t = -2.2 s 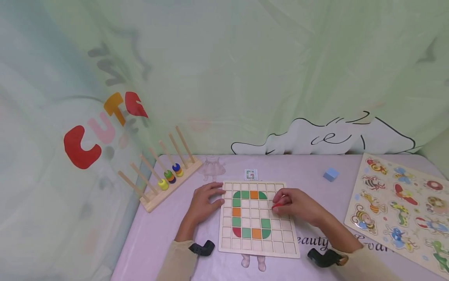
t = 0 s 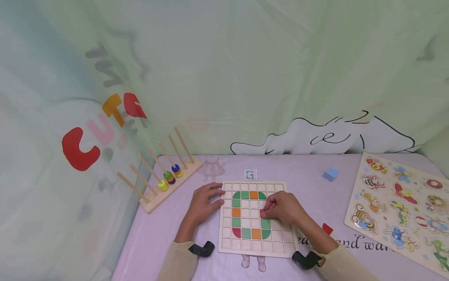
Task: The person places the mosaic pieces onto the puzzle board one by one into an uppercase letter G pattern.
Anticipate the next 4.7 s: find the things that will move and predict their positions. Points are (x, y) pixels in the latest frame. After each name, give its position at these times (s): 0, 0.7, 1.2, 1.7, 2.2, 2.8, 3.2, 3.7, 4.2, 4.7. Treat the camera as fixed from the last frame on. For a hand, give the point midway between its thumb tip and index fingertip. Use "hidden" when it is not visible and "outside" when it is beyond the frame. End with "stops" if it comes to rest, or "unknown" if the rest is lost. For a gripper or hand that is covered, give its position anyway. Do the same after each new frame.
red quarter-circle mosaic piece: (328, 229) (328, 229) (328, 229) (328, 229) (328, 229) (321, 232) (318, 227) (318, 226) (318, 225) (303, 217)
right hand: (273, 213) (273, 213) (276, 212) (305, 207) (324, 215) (327, 223) (326, 222) (327, 224) (328, 224) (312, 215)

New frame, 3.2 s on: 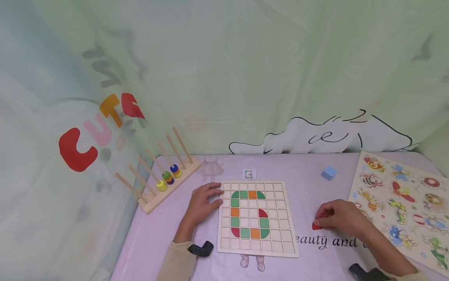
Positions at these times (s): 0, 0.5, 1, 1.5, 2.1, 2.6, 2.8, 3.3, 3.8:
red quarter-circle mosaic piece: (316, 226) (316, 225) (316, 224) (301, 216) (270, 210) (256, 211) (255, 212) (254, 213) hidden
right hand: (325, 221) (325, 223) (326, 223) (310, 214) (280, 206) (266, 206) stops

